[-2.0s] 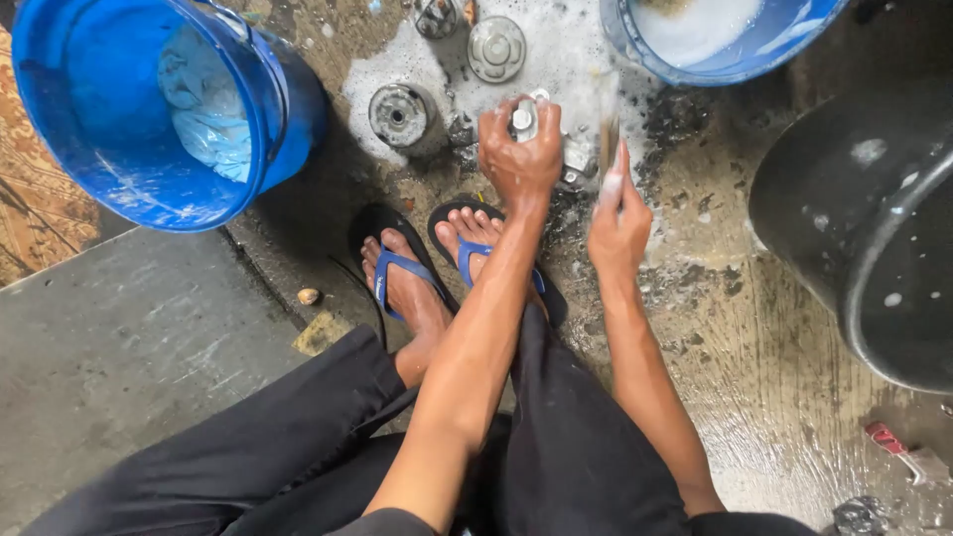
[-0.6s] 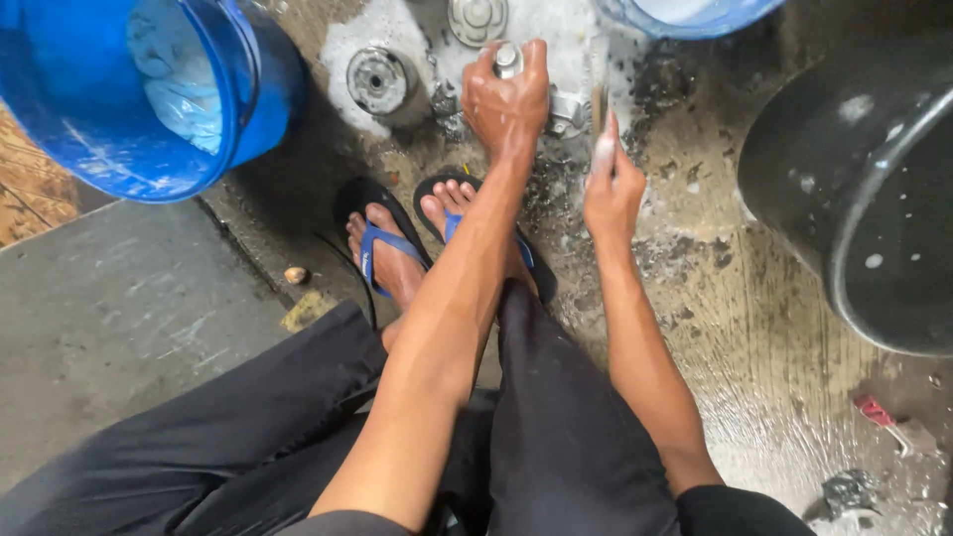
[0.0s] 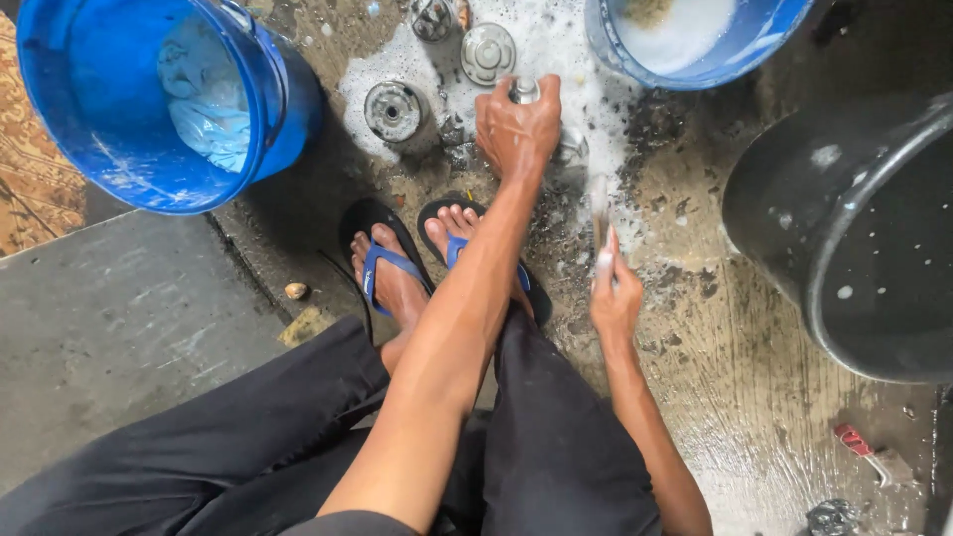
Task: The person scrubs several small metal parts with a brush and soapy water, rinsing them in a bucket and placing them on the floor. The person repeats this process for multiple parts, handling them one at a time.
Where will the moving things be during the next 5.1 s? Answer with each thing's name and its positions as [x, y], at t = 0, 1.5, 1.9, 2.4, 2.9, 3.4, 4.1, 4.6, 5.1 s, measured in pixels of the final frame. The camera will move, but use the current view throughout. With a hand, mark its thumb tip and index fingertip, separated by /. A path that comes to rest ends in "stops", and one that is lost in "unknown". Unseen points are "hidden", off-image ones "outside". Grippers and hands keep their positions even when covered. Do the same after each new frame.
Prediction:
wooden-handled wire brush: [600, 226] [608, 196] [605, 196] [617, 136] [610, 205] [754, 6] [622, 172] [600, 97] [631, 136]
silver flanged metal housing: [539, 113] [567, 116] [572, 116] [575, 113] [575, 111] [555, 105] [560, 102] [568, 106] [565, 123]
left hand: [545, 79]/[509, 76] [589, 105]/[551, 77] [592, 102]/[549, 80] [590, 100]/[550, 77] [590, 101]/[550, 78] [569, 84]/[556, 72] [570, 73]/[561, 72] [564, 65]/[557, 64] [567, 91]/[554, 91]
right hand: [606, 257]/[609, 236] [608, 228]/[626, 200] [603, 229]/[616, 203] [619, 174]/[631, 150] [613, 246]/[629, 216] [779, 40]/[787, 21] [631, 217]/[640, 194] [612, 146]/[621, 114] [630, 178]/[619, 164]

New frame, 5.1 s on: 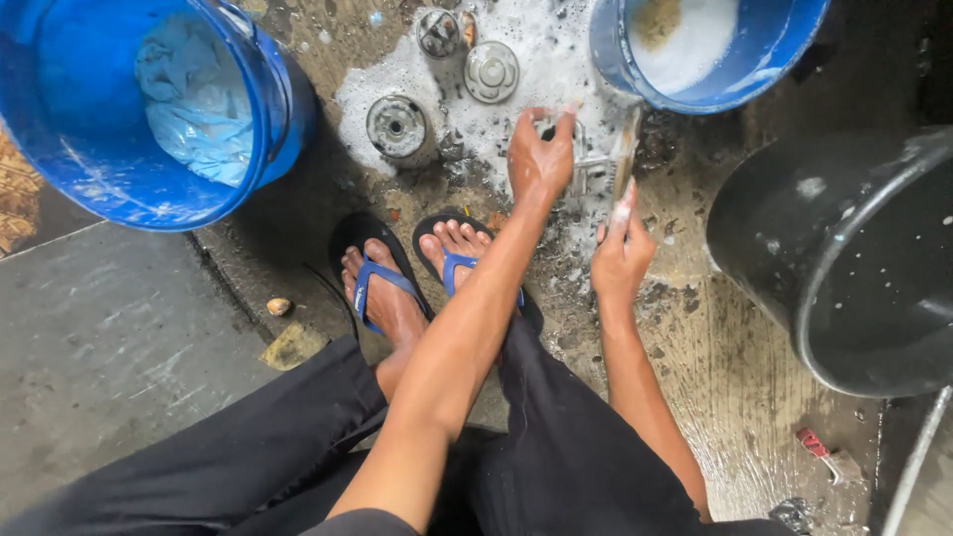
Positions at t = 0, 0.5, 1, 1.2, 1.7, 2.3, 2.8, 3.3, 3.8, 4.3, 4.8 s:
wooden-handled wire brush: [625, 161] [626, 179] [616, 195] [586, 193] [629, 193] [630, 182] [640, 246] [645, 252] [639, 185] [645, 190] [666, 242]
silver flanged metal housing: [563, 146] [579, 192] [574, 209] [554, 206] [592, 217] [609, 208] [610, 208] [606, 211] [611, 207] [613, 202] [613, 213]
left hand: [568, 115]/[552, 113] [604, 171]/[590, 169] [546, 186]/[546, 204] [539, 181]/[537, 203] [597, 265]/[599, 172] [597, 245]/[602, 149] [601, 256]/[603, 154] [599, 252]/[602, 158] stops
right hand: [625, 202]/[612, 187] [633, 223]/[625, 200] [619, 239]/[619, 214] [591, 238]/[597, 209] [630, 237]/[641, 210] [643, 222]/[650, 194] [645, 288]/[652, 267] [653, 287]/[655, 268] [645, 212]/[637, 192] [657, 211]/[654, 195] [680, 294]/[674, 274]

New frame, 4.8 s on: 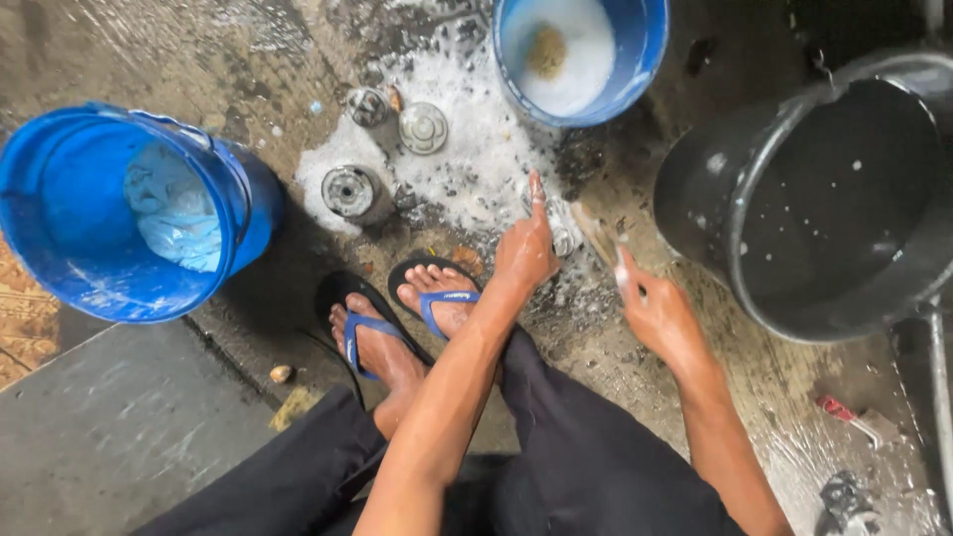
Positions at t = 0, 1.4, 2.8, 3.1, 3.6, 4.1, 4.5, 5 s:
wooden-handled wire brush: [599, 238] [593, 202] [592, 209] [631, 69] [596, 60] [513, 173] [512, 193] [561, 252]
silver flanged metal housing: [554, 223] [560, 222] [557, 220] [560, 221] [494, 221] [491, 219] [500, 225] [501, 231]
left hand: [545, 261]/[533, 175] [557, 261]/[535, 178] [556, 256]/[545, 173] [563, 264]/[538, 184] [512, 245]/[483, 201] [515, 236]/[477, 195] [525, 253]/[491, 204] [519, 259]/[492, 205]
right hand: [618, 280]/[616, 265] [618, 219]/[625, 231] [592, 255]/[599, 233] [650, 126]/[661, 90] [619, 88]/[615, 68] [540, 216]/[537, 189] [541, 235]/[535, 212] [580, 285]/[578, 265]

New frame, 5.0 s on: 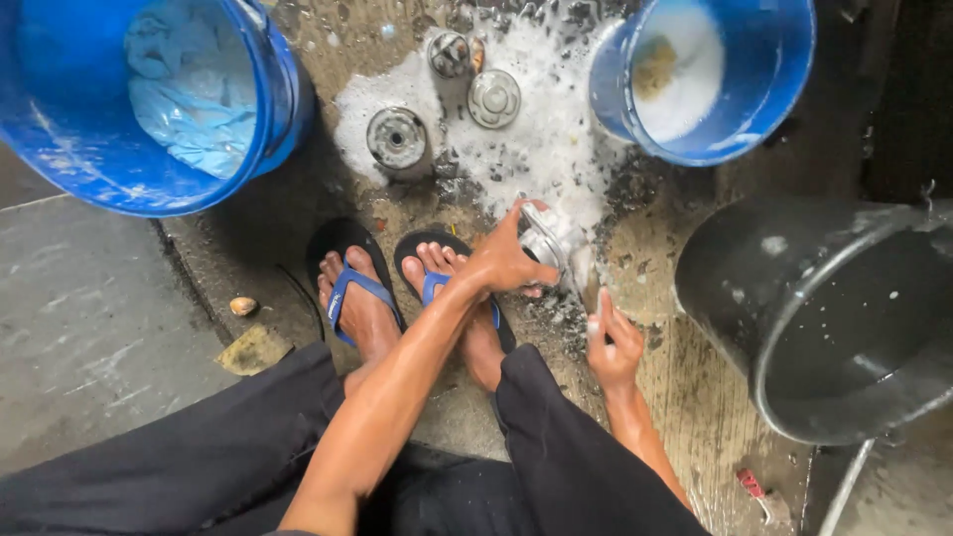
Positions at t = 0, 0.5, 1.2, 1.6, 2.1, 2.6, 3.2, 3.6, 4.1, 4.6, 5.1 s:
wooden-handled wire brush: [587, 278] [601, 221] [594, 208] [589, 188] [581, 258] [587, 238] [588, 222] [595, 235] [599, 268] [579, 144] [581, 139]
silver flanged metal housing: [546, 241] [562, 242] [555, 228] [543, 215] [542, 220] [543, 223] [533, 212] stops
left hand: [559, 278]/[543, 211] [568, 283]/[551, 216] [566, 263]/[542, 204] [556, 245]/[535, 198] [550, 248]/[532, 202] [562, 249]/[539, 206] [549, 229]/[528, 201] [553, 240]/[535, 207] [547, 232]/[528, 202] [543, 250]/[528, 206] [542, 238]/[527, 204]
right hand: [595, 318]/[600, 297] [606, 268]/[611, 245] [598, 260]/[606, 237] [593, 242]/[598, 218] [591, 299]/[595, 279] [594, 280]/[599, 258] [603, 264]/[604, 240] [604, 270]/[607, 248] [607, 304]/[611, 282] [556, 196]/[581, 169] [558, 194]/[579, 165]

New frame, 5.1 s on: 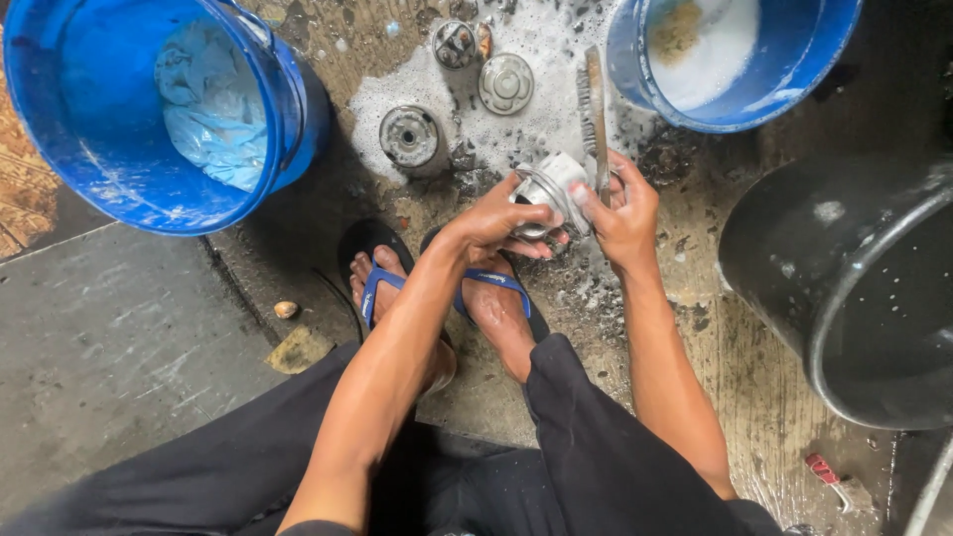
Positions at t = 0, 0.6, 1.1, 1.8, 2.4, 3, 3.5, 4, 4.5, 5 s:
wooden-handled wire brush: [596, 116] [611, 113] [613, 153] [623, 168] [610, 184] [630, 255] [726, 15] [783, 139] [581, 123] [603, 163]
silver flanged metal housing: [552, 195] [570, 180] [582, 180] [582, 165] [569, 172] [550, 175] [559, 200] [551, 195] [553, 191] [561, 191]
left hand: [559, 224]/[545, 190] [536, 219]/[537, 147] [553, 194]/[562, 138] [573, 190]/[567, 126] [553, 165]/[557, 129] [537, 217]/[537, 149] [549, 240]/[537, 166] [522, 198]/[527, 153] [533, 205]/[543, 162] [540, 195]/[545, 140]
right hand: [576, 177]/[596, 144] [587, 171]/[606, 138] [632, 205]/[627, 179] [635, 222]/[633, 195] [636, 210]/[631, 186] [677, 294]/[666, 268] [746, 64]/[766, 37] [814, 195]/[753, 226] [600, 182]/[602, 145] [621, 227]/[609, 182]

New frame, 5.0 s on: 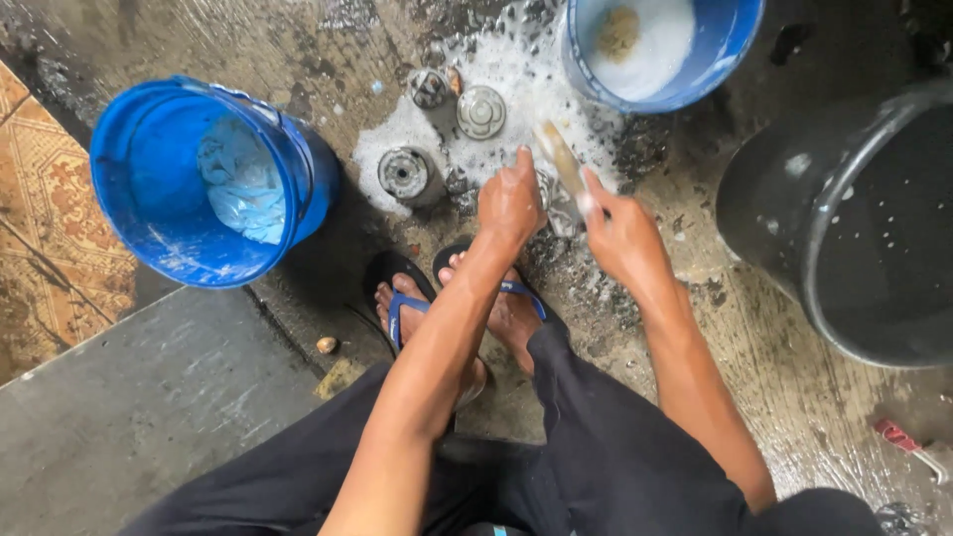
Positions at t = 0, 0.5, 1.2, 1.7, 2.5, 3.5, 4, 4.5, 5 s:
wooden-handled wire brush: [566, 164] [586, 209] [561, 140] [580, 179] [585, 215] [593, 176] [591, 170] [596, 215] [601, 155]
silver flanged metal housing: [545, 197] [551, 197] [553, 184] [556, 191] [554, 185] [574, 192] [564, 190] [568, 195] [570, 182]
left hand: [527, 203]/[522, 155] [535, 196]/[529, 156] [531, 181]/[527, 153] [531, 195]/[526, 156] [532, 189]/[526, 159] [574, 222]/[541, 161] [573, 221]/[527, 163] [558, 202]/[536, 165] [556, 183]/[535, 152]
right hand: [593, 216]/[577, 180] [607, 257]/[597, 224] [603, 203]/[589, 187] [592, 219]/[587, 200] [588, 249]/[592, 231] [603, 223]/[587, 216] [598, 218]/[596, 192] [599, 253]/[599, 227] [602, 199]/[591, 191]

